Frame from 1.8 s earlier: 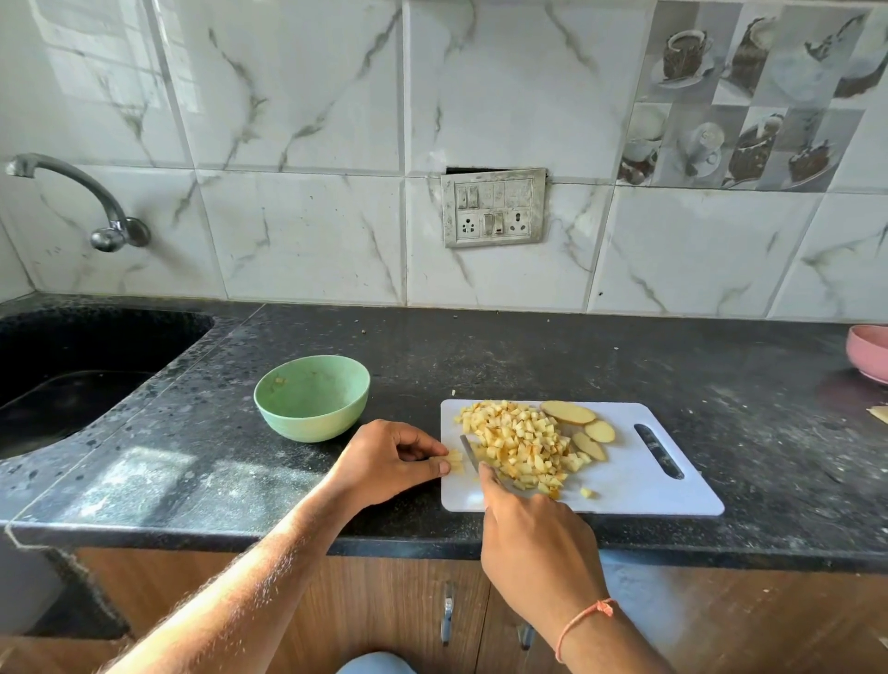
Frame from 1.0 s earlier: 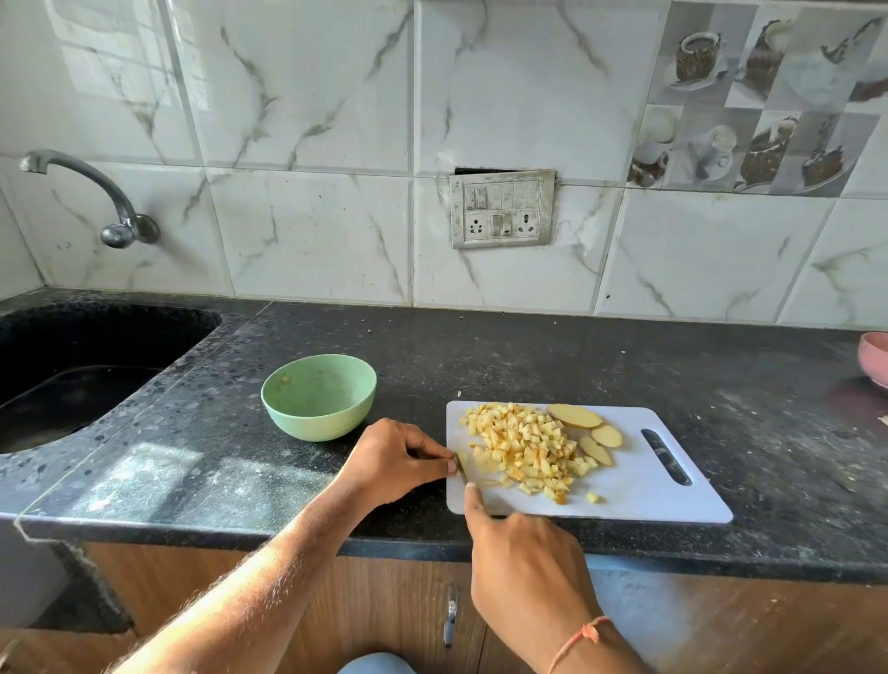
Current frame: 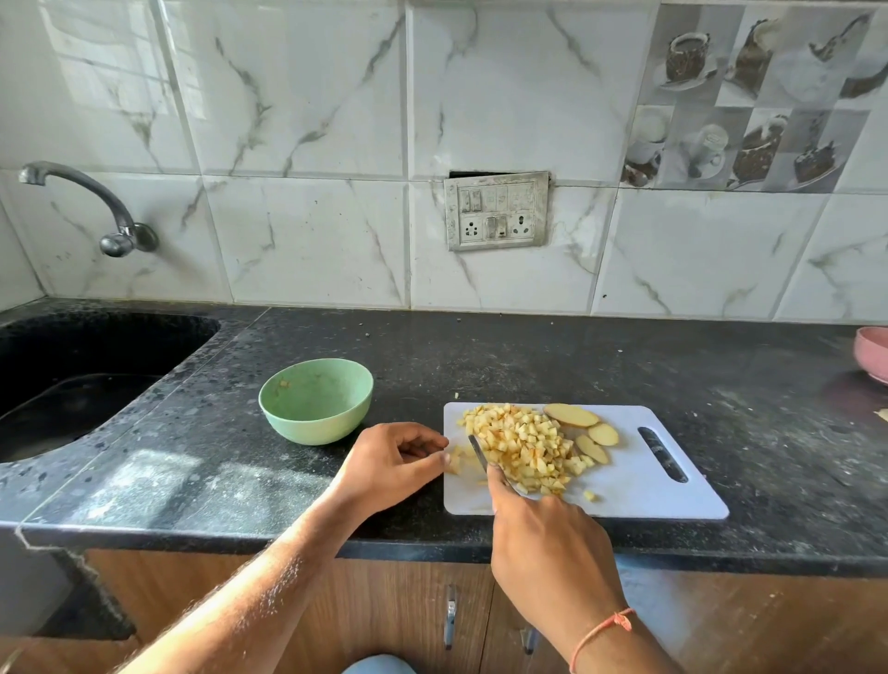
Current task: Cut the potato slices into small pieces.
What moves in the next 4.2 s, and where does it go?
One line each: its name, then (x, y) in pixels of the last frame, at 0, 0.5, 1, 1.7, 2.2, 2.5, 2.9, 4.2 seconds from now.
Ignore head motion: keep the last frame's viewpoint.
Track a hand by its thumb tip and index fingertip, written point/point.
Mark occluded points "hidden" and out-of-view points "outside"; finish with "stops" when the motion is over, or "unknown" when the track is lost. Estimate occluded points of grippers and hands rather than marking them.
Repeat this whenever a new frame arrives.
small knife with yellow handle: (484, 461) (460, 466) (454, 470) (496, 456) (620, 411) (631, 409) (647, 406) (653, 403)
left hand: (450, 457)/(447, 447) (450, 464)/(446, 459) (448, 465)/(447, 459) (453, 466)/(450, 452) (441, 461)/(448, 439) (451, 467)/(453, 452) (491, 461)/(486, 451) (486, 488)/(485, 474)
right hand: (505, 499)/(491, 440) (485, 509)/(469, 443) (486, 520)/(463, 454) (523, 478)/(499, 432) (638, 432)/(624, 400) (647, 430)/(637, 399) (660, 424)/(652, 396) (667, 423)/(661, 394)

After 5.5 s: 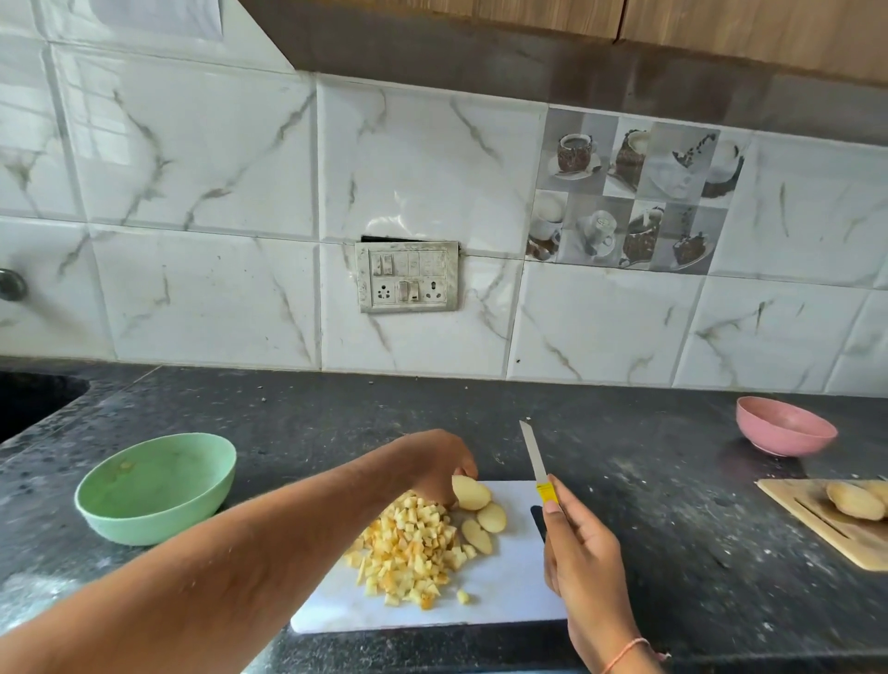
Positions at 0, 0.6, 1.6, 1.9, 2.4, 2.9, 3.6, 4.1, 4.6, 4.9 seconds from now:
small knife with yellow handle: (542, 478) (518, 488) (342, 560) (364, 562) (337, 570) (358, 568) (339, 567) (347, 561) stops
large oval potato slice: (470, 492) (370, 463) (304, 513) (310, 516) (304, 526) (310, 555) (305, 558) (303, 560) (307, 555) (311, 553)
left hand: (453, 498)/(472, 473) (362, 463)/(368, 470) (289, 502)/(292, 484) (292, 504)/(299, 488) (294, 508)/(292, 498) (309, 515)/(306, 541) (304, 593)/(316, 510) (308, 599)/(313, 515) (310, 591)/(308, 513) (312, 590)/(309, 509)
right hand: (552, 502)/(554, 474) (529, 511)/(520, 481) (375, 602)/(356, 537) (396, 591)/(373, 525) (365, 607)/(353, 543) (386, 605)/(373, 544) (356, 583)/(347, 535) (364, 588)/(357, 532) (364, 585)/(356, 525) (371, 587)/(361, 524)

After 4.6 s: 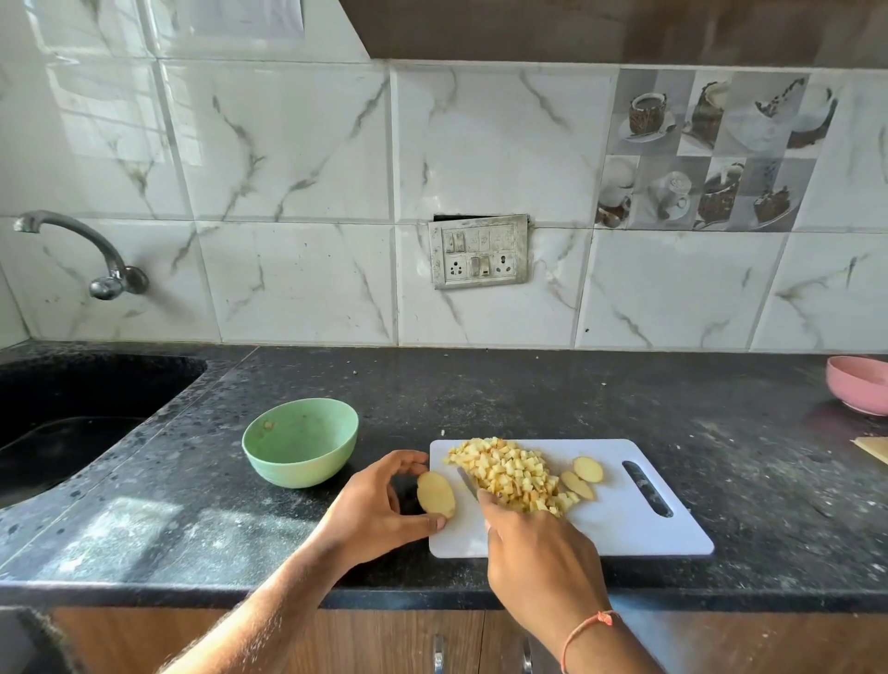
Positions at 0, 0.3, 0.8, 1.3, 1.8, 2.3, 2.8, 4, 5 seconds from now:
small knife with yellow handle: (475, 491) (479, 493) (463, 486) (450, 479) (466, 510) (486, 522) (455, 482) (473, 540) (444, 480)
right hand: (497, 516)/(480, 469) (502, 518)/(483, 468) (479, 500)/(466, 459) (472, 500)/(453, 459) (505, 554)/(471, 494) (507, 558)/(493, 492) (473, 502)/(459, 453) (502, 593)/(475, 511) (458, 493)/(449, 473)

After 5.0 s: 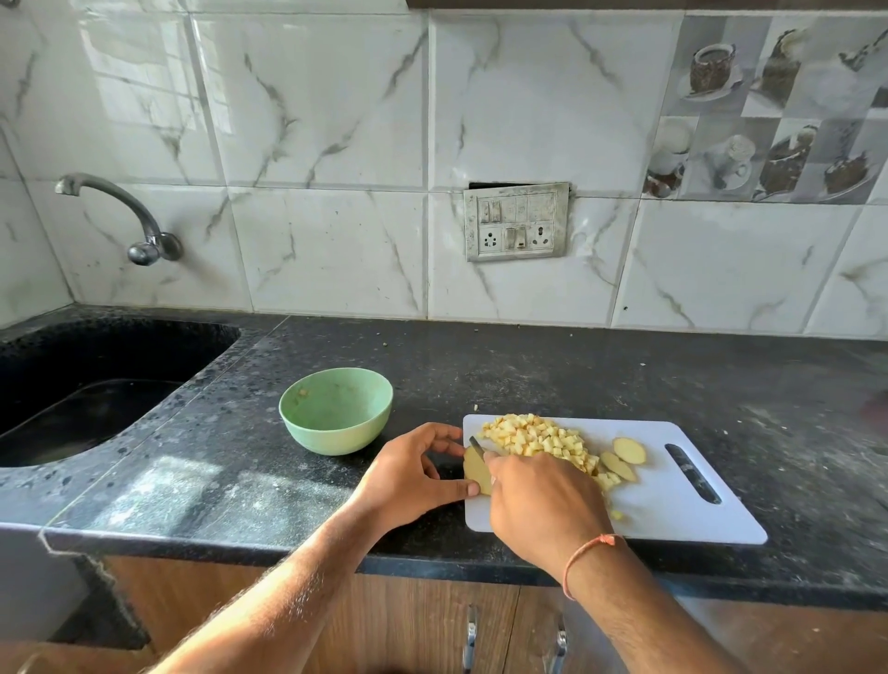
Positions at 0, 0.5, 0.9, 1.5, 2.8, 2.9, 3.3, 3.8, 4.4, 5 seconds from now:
small knife with yellow handle: (483, 454) (479, 455) (477, 458) (507, 519) (478, 463) (477, 462) (476, 466) (492, 502) (540, 499) (525, 491)
left hand: (477, 488)/(464, 437) (481, 489)/(466, 437) (481, 486)/(466, 439) (482, 489)/(465, 440) (479, 487)/(464, 435) (479, 486)/(464, 436) (474, 485)/(462, 437) (477, 485)/(460, 438) (470, 490)/(484, 425) (491, 501)/(479, 466)
right hand: (498, 469)/(487, 448) (494, 468)/(485, 449) (506, 496)/(481, 445) (533, 557)/(507, 486) (506, 499)/(483, 445) (505, 495)/(483, 443) (511, 504)/(483, 448) (544, 546)/(498, 478) (566, 514)/(545, 457) (550, 521)/(533, 466)

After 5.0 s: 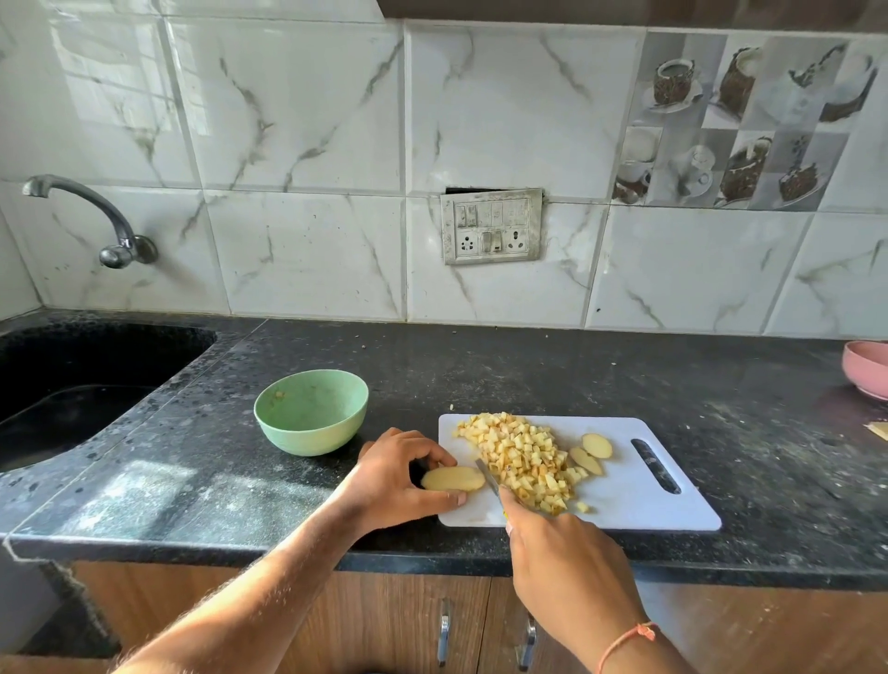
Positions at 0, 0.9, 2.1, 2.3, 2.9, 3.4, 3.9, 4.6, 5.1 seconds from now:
small knife with yellow handle: (494, 485) (482, 476) (489, 489) (488, 489) (508, 491) (479, 471) (464, 450) (491, 497) (469, 469)
right hand: (517, 512)/(501, 460) (506, 513)/(490, 452) (523, 532)/(496, 460) (521, 535)/(491, 462) (531, 584)/(493, 507) (504, 498)/(487, 444) (485, 474)/(471, 428) (526, 537)/(497, 474) (495, 502)/(475, 454)

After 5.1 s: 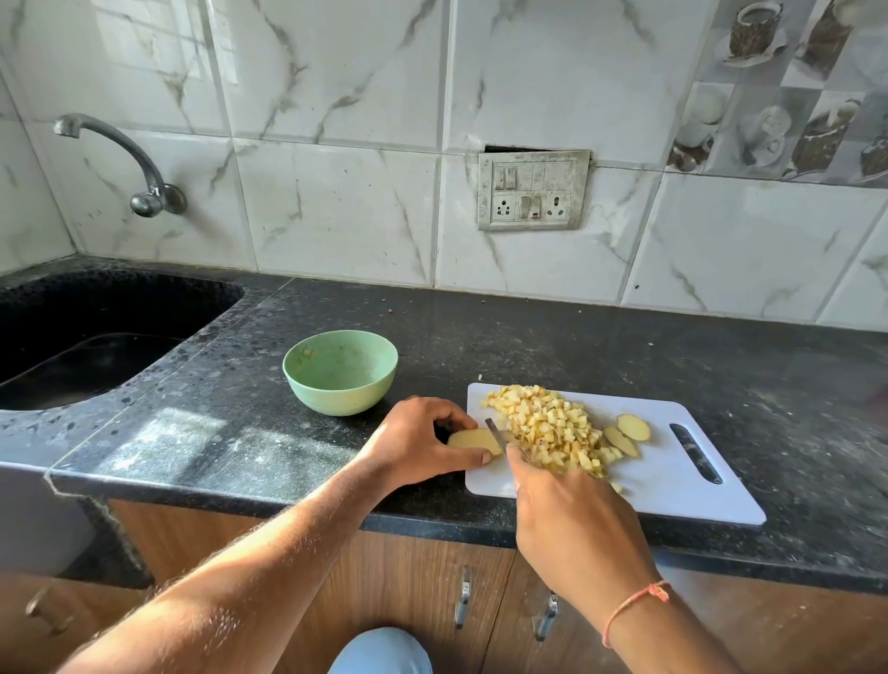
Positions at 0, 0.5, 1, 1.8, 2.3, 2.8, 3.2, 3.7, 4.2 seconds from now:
small knife with yellow handle: (502, 442) (500, 451) (521, 466) (488, 435) (524, 471) (495, 445) (490, 446) (515, 466) (497, 446)
right hand: (529, 478)/(508, 427) (525, 492)/(500, 437) (554, 507)/(530, 443) (508, 469)/(488, 423) (555, 522)/(532, 450) (518, 488)/(501, 429) (517, 487)/(494, 429) (541, 513)/(525, 444) (516, 485)/(502, 425)

